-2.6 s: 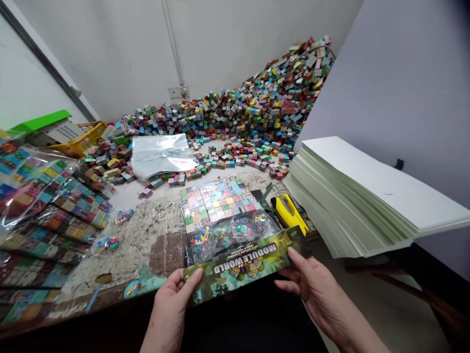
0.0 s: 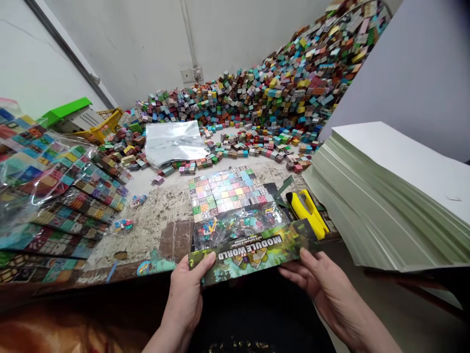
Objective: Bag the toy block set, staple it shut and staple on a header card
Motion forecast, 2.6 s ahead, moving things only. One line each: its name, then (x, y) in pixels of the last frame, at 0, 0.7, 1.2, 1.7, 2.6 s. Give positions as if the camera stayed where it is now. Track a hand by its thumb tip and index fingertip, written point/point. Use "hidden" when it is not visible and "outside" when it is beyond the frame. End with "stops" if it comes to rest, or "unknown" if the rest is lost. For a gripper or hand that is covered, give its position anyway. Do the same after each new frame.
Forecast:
green ModuleWorld header card: (251, 252) (250, 252) (244, 254) (232, 249) (234, 252)
left hand: (216, 252)/(211, 251) (206, 264)/(215, 258) (247, 256)/(261, 255) (233, 244)/(233, 237) (250, 246)/(252, 241)
right hand: (299, 246)/(289, 238) (269, 237)/(264, 235) (266, 238)/(253, 238) (279, 235)/(271, 240) (285, 243)/(277, 249)

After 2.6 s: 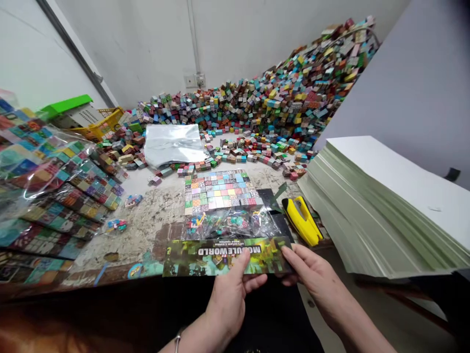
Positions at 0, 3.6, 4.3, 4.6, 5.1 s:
green ModuleWorld header card: (230, 256) (235, 240) (232, 244) (233, 242) (238, 244)
right hand: (281, 247)/(273, 254) (280, 227)/(279, 233) (273, 229)/(281, 217) (271, 228)/(271, 228) (272, 221)/(271, 221)

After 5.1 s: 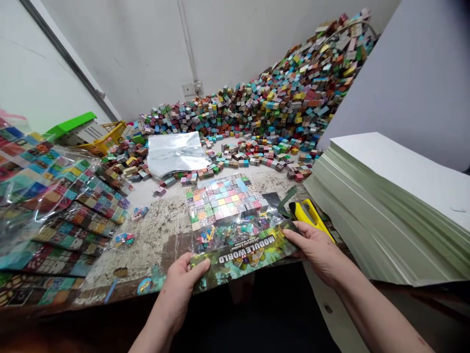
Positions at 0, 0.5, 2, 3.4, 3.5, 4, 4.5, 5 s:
yellow and black stapler: (310, 217) (310, 217) (310, 217) (354, 316) (345, 316) (319, 289) (301, 265) (300, 262)
left hand: (212, 257)/(209, 259) (218, 259)/(209, 260) (267, 245)/(268, 244) (264, 244)/(267, 244) (265, 245)/(268, 244) stops
right hand: (280, 229)/(278, 228) (283, 230)/(280, 227) (282, 233)/(277, 230) (345, 299)/(325, 295) (337, 302)/(321, 298) (307, 276)/(298, 266) (293, 258)/(287, 250) (285, 249)/(282, 251)

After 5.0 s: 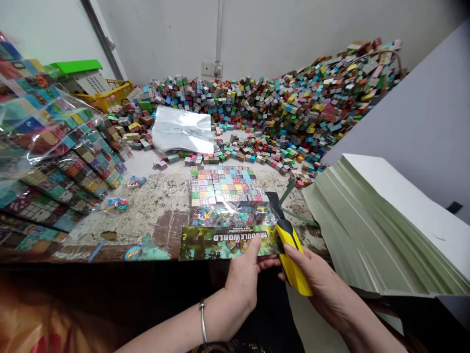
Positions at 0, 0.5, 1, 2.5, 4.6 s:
green ModuleWorld header card: (239, 242) (236, 241) (237, 240) (260, 243) (260, 243)
yellow and black stapler: (293, 257) (285, 252) (283, 253) (294, 253) (306, 248)
left hand: (261, 236)/(266, 237) (257, 235)/(263, 237) (257, 236)/(260, 236) (317, 219)/(316, 221) (326, 236)/(326, 219)
right hand: (282, 243)/(276, 245) (282, 246)/(275, 260) (282, 246)/(273, 268) (277, 244)/(276, 267) unknown

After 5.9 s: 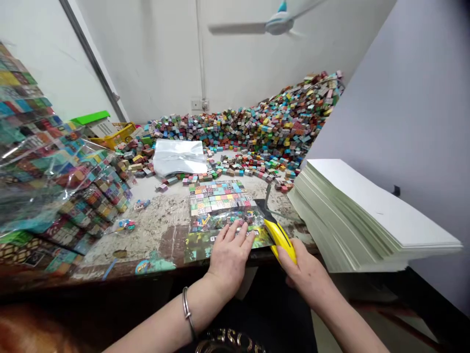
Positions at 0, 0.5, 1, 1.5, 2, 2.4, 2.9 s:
green ModuleWorld header card: (231, 240) (233, 242) (236, 240) (236, 237) (234, 236) (234, 234) (244, 234)
yellow and black stapler: (281, 241) (276, 240) (281, 244) (304, 276) (309, 277) (306, 281) (295, 285)
left hand: (247, 246)/(255, 233) (252, 248)/(260, 235) (253, 247)/(259, 234) (251, 244)/(259, 230) (258, 242)/(269, 222) (262, 239)/(270, 222) (232, 249)/(238, 233)
right hand: (279, 247)/(282, 251) (276, 247)/(281, 243) (278, 244)/(280, 241) (300, 277)/(303, 271) (305, 281)/(309, 273) (304, 286)/(305, 272) (293, 288)/(293, 276)

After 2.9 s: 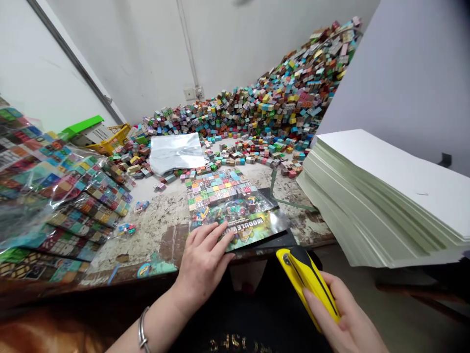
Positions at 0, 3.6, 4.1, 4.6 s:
green ModuleWorld header card: (243, 231) (234, 230) stops
yellow and black stapler: (308, 285) (265, 271) (265, 269) (264, 267)
left hand: (231, 249)/(237, 231) (199, 228)/(196, 225) (195, 226)/(189, 219) (195, 230)/(189, 221)
right hand: (306, 291)/(305, 274) (260, 284)/(264, 260) unknown

